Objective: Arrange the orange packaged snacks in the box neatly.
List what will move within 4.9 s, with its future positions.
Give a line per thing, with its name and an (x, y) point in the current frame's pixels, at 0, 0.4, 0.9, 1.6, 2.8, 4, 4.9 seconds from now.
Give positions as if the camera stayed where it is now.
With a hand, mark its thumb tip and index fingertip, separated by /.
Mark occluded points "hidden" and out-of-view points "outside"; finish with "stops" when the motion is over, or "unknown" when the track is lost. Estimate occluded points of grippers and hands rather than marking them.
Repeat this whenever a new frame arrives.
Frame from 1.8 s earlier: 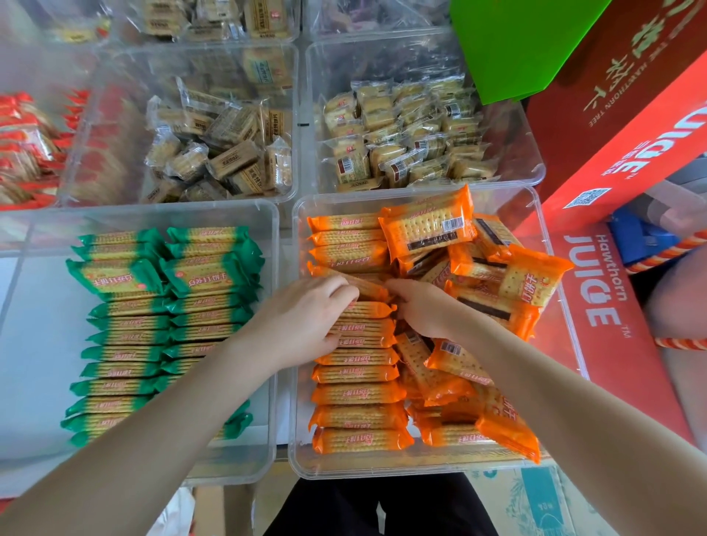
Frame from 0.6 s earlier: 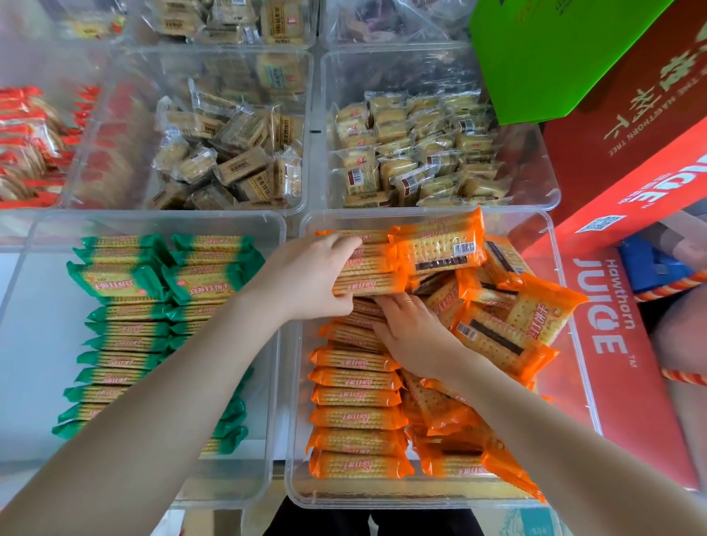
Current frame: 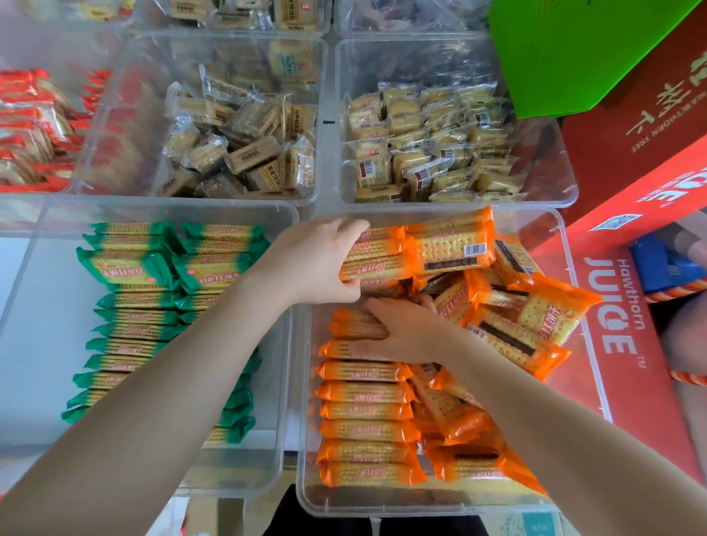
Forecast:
stack of orange cracker packets: (373, 256) (370, 274) (369, 271) (371, 272) (363, 268) (365, 276) (388, 433)
orange cracker packet: (365, 318) (367, 322) (368, 328) (375, 347) (365, 329) (363, 330) (373, 343)
left hand: (368, 269)/(375, 204) (366, 286)/(371, 221) (364, 286)/(369, 220) (355, 303)/(367, 233) (347, 299)/(348, 232) (347, 306)/(351, 244) (390, 454)/(414, 369)
right hand: (346, 339)/(359, 312) (357, 344)/(364, 300) (373, 354)/(371, 308) (389, 314)/(369, 323) (369, 299)/(380, 307) (353, 334)/(364, 300) (402, 319)/(383, 317)

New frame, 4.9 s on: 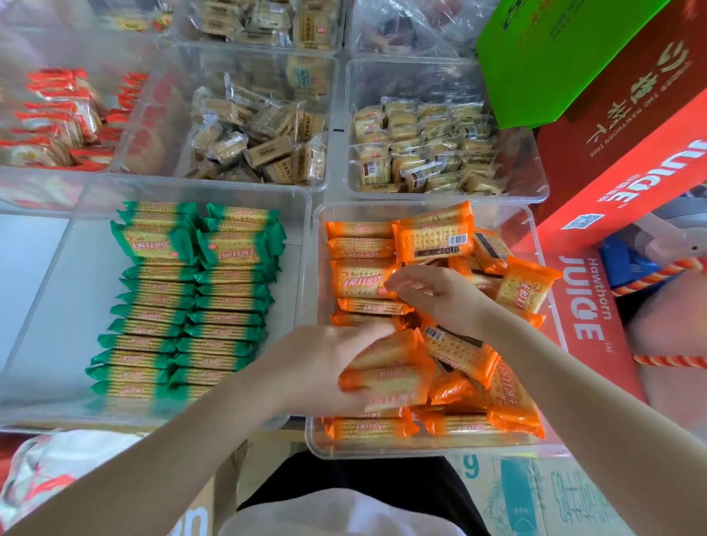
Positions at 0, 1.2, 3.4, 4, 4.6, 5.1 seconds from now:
stack of orange cracker packets: (387, 370) (369, 404) stops
bunch of orange cracker packets: (360, 248) (360, 248) (367, 255) (415, 225) (403, 231) (414, 227)
left hand: (388, 386)/(410, 317) (356, 298)/(360, 279) (361, 289)/(367, 281) (366, 280)/(367, 278) (409, 290)/(378, 273) (395, 274)/(394, 282)
right hand: (399, 285)/(383, 285) (386, 288)/(377, 270) (375, 275)/(352, 226) (429, 255)/(422, 198) (411, 256)/(402, 196) (420, 255)/(411, 194)

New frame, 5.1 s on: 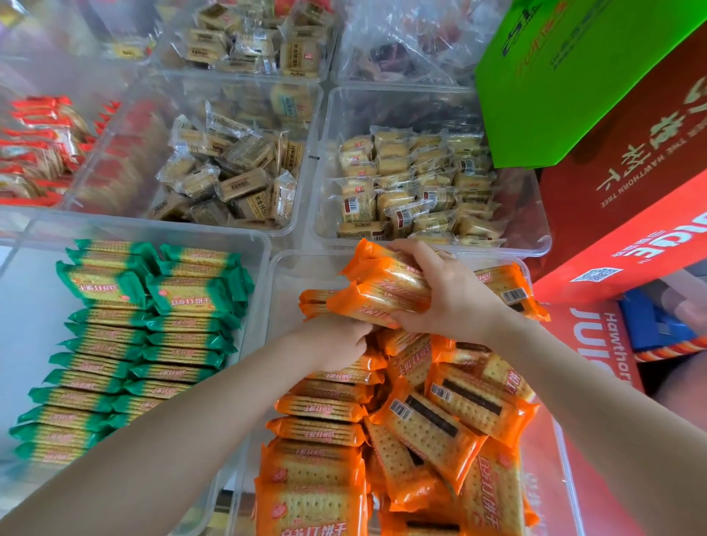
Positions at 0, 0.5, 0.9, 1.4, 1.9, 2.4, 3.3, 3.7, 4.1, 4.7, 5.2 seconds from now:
bunch of orange cracker packets: (382, 285) (415, 262) (429, 258) (420, 263) (416, 266) (413, 262) (399, 268) (399, 270) (369, 272) (335, 297) (356, 293)
left hand: (369, 330)/(370, 337) (360, 323)/(380, 318) (363, 324)/(355, 327) (347, 342)/(353, 323) (349, 334)/(347, 312) (352, 323)/(357, 307) (358, 382)/(344, 283) (356, 377)/(357, 294) (355, 375)/(348, 294) (351, 323)/(345, 317) (344, 333)/(377, 321)
right hand: (390, 317)/(383, 244) (408, 297)/(432, 232) (414, 289)/(444, 239) (413, 292)/(435, 234) (410, 293)/(433, 233) (408, 289)/(431, 230) (400, 295)/(422, 228) (399, 297)/(420, 231) (374, 299)/(388, 232) (356, 309)/(354, 266) (342, 336)/(366, 247)

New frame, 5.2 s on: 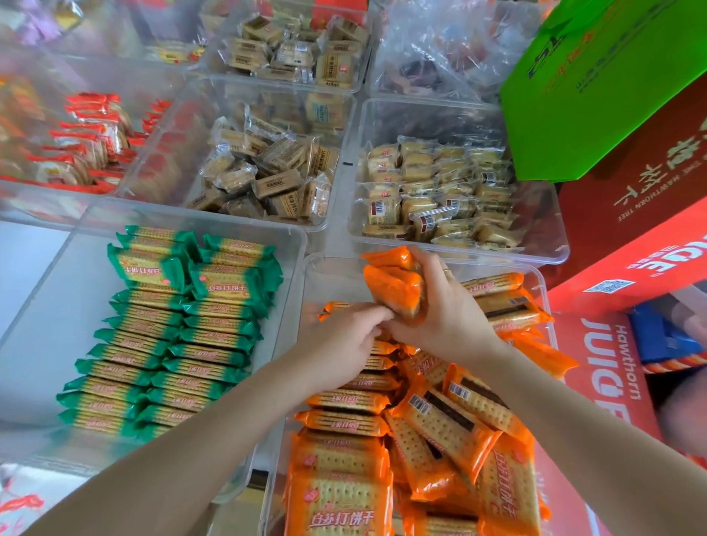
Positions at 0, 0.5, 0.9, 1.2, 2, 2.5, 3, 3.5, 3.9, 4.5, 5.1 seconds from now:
bunch of orange cracker packets: (395, 282) (389, 404) (407, 389) hidden hidden hidden hidden hidden hidden hidden hidden
orange cracker packet: hidden hidden hidden (414, 288) (382, 287) (368, 289) (345, 291) (352, 300) (356, 300) (356, 300) hidden
orange cracker packet: hidden hidden hidden (391, 375) (391, 375) (391, 375) (391, 375) (391, 375) (391, 375) (375, 292) (360, 311)
left hand: (373, 322)/(404, 314) (356, 313)/(370, 302) (400, 366)/(409, 353) (405, 365)/(408, 367) (386, 355)/(367, 297) (362, 342)/(371, 296) (349, 320)/(354, 304) (342, 310)/(345, 313) (340, 320)/(339, 321) (347, 387)/(329, 376) (353, 414)/(345, 382)
right hand: (374, 323)/(399, 244) (400, 417)/(371, 368) (422, 390)/(401, 368) (415, 299)/(416, 273) (387, 285)/(380, 261) (379, 296)/(376, 279) (375, 311)/(361, 301) (371, 308)/(351, 289) (387, 328)/(379, 323) (396, 291)/(391, 279) (401, 365)/(366, 340)

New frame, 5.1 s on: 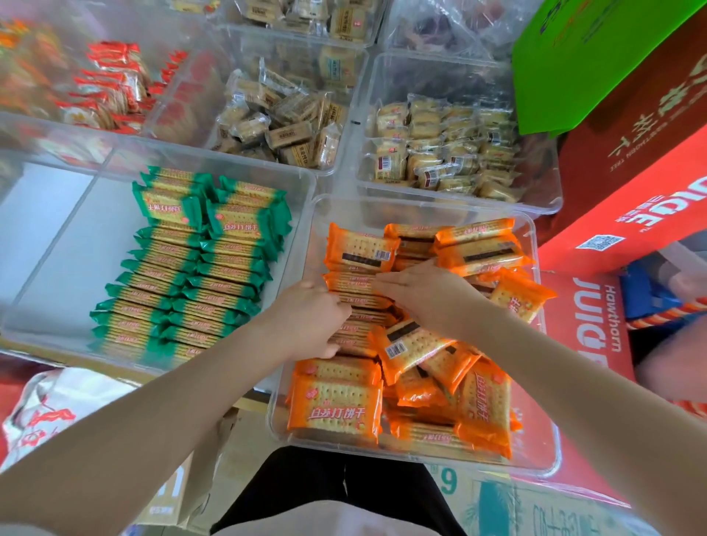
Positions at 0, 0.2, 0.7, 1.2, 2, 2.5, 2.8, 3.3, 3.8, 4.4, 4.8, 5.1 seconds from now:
orange cracker packet: (361, 250) (361, 250) (361, 250) (361, 250) (363, 245) (361, 244) (370, 229) (366, 234) (362, 230) (356, 224) stops
orange cracker packet: hidden hidden hidden hidden (353, 299) (353, 299) (353, 299) (352, 300) (380, 284) (383, 282) (382, 318) (341, 334)
left hand: (351, 337)/(345, 312) (350, 335)/(348, 309) (323, 362)/(323, 325) (347, 317)/(355, 289) (342, 266)/(360, 232) (350, 300)/(364, 236) (354, 278)/(369, 215) (342, 269)/(362, 211) (342, 267)/(362, 229) (340, 296)/(347, 299) (331, 282)/(335, 293) (327, 281)/(333, 290)
right hand: (396, 298)/(366, 276) (389, 307)/(351, 287) (381, 302)/(336, 292) (428, 341)/(390, 305) (382, 275)/(372, 254) (370, 289)/(374, 240) (380, 286)/(389, 238) (374, 323)/(369, 310) (410, 309)/(408, 293) (407, 294)/(404, 279) (401, 315)/(394, 305) (355, 349)/(353, 308)

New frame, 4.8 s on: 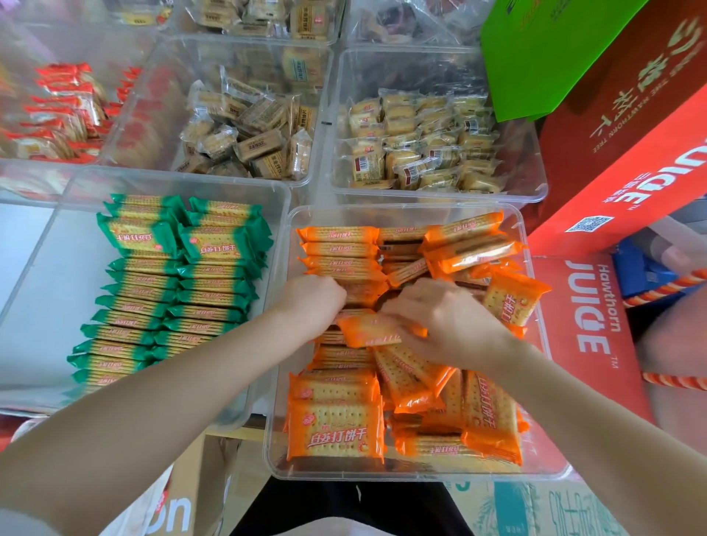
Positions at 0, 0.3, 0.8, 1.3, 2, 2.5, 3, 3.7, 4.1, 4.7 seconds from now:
orange cracker packet: (376, 329) (335, 350) (342, 344) (339, 352) (348, 336) (342, 340) (328, 344) hidden hidden hidden
handful of orange cracker packets: hidden (434, 348) (418, 361) (418, 330) (422, 308) (422, 307) (404, 305) (455, 299) (455, 297) (456, 307)
left hand: (320, 297)/(325, 307) (315, 296)/(322, 305) (330, 303)/(331, 305) (364, 352)/(385, 322) (355, 328)/(358, 319) (356, 326)/(353, 323) (342, 325)/(344, 316) (378, 327)/(376, 312) (372, 322)/(392, 308) (363, 340)/(391, 316)
right hand: (394, 327)/(387, 316) (351, 367)/(345, 322) (391, 362)/(412, 366) (394, 338)/(385, 323) (382, 337)/(370, 327) (371, 321)/(368, 325) (405, 305)/(399, 317) (459, 304)/(456, 319) (456, 305)/(453, 319) (466, 319)/(461, 328)

